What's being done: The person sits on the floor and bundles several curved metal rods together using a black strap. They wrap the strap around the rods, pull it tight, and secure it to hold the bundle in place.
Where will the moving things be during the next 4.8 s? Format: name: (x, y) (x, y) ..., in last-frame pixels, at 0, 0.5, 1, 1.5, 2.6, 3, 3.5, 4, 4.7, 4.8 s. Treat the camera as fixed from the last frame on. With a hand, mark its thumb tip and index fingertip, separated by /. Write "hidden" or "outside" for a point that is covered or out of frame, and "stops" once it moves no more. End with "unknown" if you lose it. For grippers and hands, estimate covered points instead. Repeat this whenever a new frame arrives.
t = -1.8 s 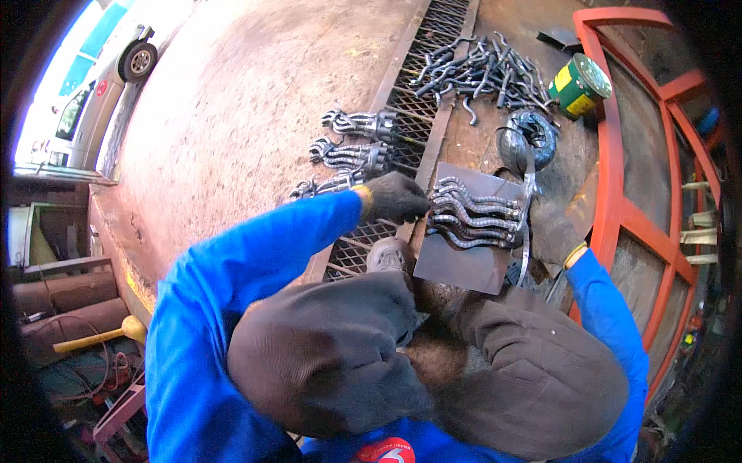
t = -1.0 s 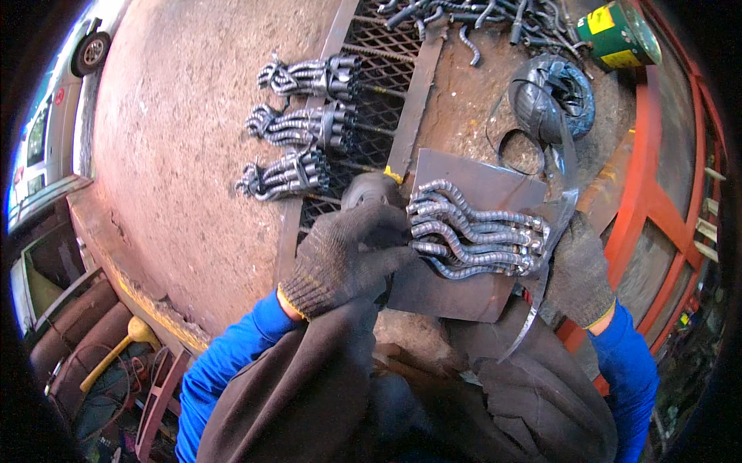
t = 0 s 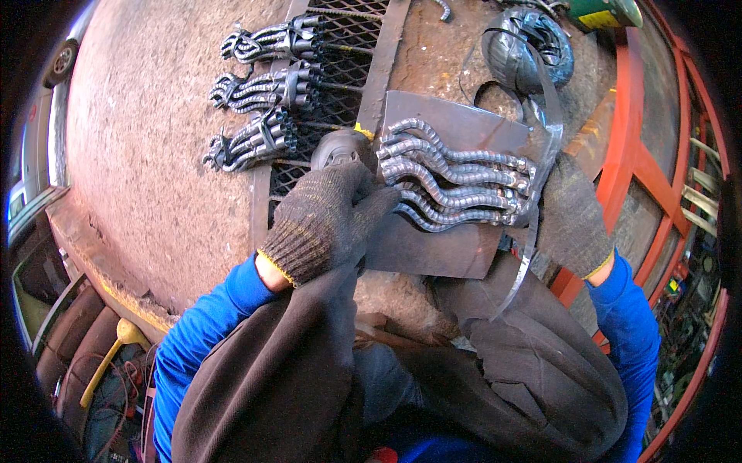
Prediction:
black plastic strap: (537, 203) (540, 197) (538, 198) (538, 200) (536, 202) (535, 205) (531, 206) (516, 205) stops
left hand: (388, 201)/(366, 196) (384, 205)/(374, 130) (377, 216)/(385, 146) (382, 212)/(389, 155) (385, 139)/(381, 134) (377, 153)/(377, 139) (398, 162)/(377, 84) (471, 198)/(483, 151) (488, 192)/(496, 154) (494, 192)/(504, 155)
right hand: (526, 203)/(528, 157) (518, 211)/(524, 168) (521, 211)/(529, 168) (520, 214)/(528, 163) (528, 198)/(527, 160) (530, 187)/(524, 160) (529, 192)/(526, 163) (535, 204)/(535, 171) stops

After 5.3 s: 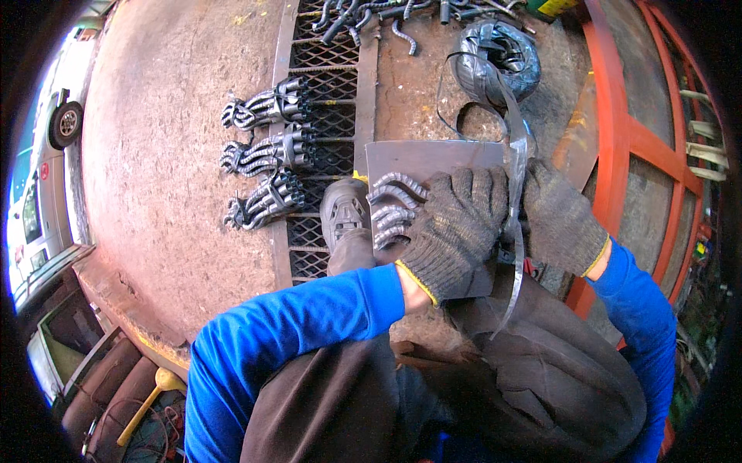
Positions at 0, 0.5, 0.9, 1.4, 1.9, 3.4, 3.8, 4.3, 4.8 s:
bundle of curved metal rods: (441, 211) (461, 207) (453, 214) (443, 208) (464, 202) (450, 192) (459, 195) (474, 201) (463, 206)
black plastic strap: (515, 213) (532, 211) (526, 215) (508, 212) (502, 178) (423, 181) (438, 183) (473, 187) (482, 192)
left hand: (487, 240)/(489, 174) (501, 217)/(510, 174) (494, 238)/(501, 178) (479, 221)/(482, 170) (474, 233)/(494, 160) (438, 230)/(445, 166) (449, 237)/(458, 159) (476, 239)/(491, 166) (488, 244)/(477, 169)
right hand: (526, 214)/(519, 177) (533, 212)/(530, 172) (537, 212)/(532, 185) (511, 232)/(508, 160) (583, 174)/(531, 145) (489, 179)/(470, 174) (495, 177)/(479, 173) (519, 193)/(501, 185) (519, 204)/(501, 192)

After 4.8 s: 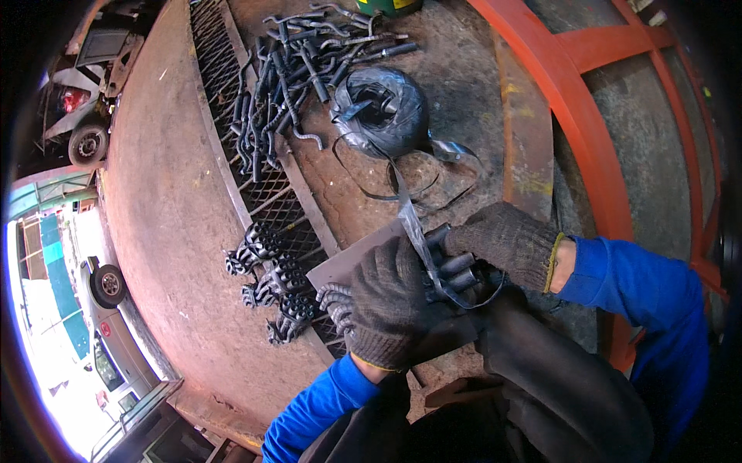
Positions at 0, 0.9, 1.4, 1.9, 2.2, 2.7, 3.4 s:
bundle of curved metal rods: (408, 284) (415, 271) stops
black plastic strap: (427, 257) (408, 282) (390, 292) (396, 289) stops
left hand: (457, 299)/(410, 241) (447, 296)/(399, 239) (418, 290)/(388, 244) (432, 294)/(384, 241) (436, 300)/(387, 242) (434, 305)/(388, 241) (428, 304)/(378, 250)
right hand: (463, 254)/(444, 249) (474, 195)/(464, 205) (463, 256)/(447, 250) (464, 252)/(443, 246) (463, 251)/(442, 245) (464, 252)/(439, 240) (440, 242)/(416, 234)

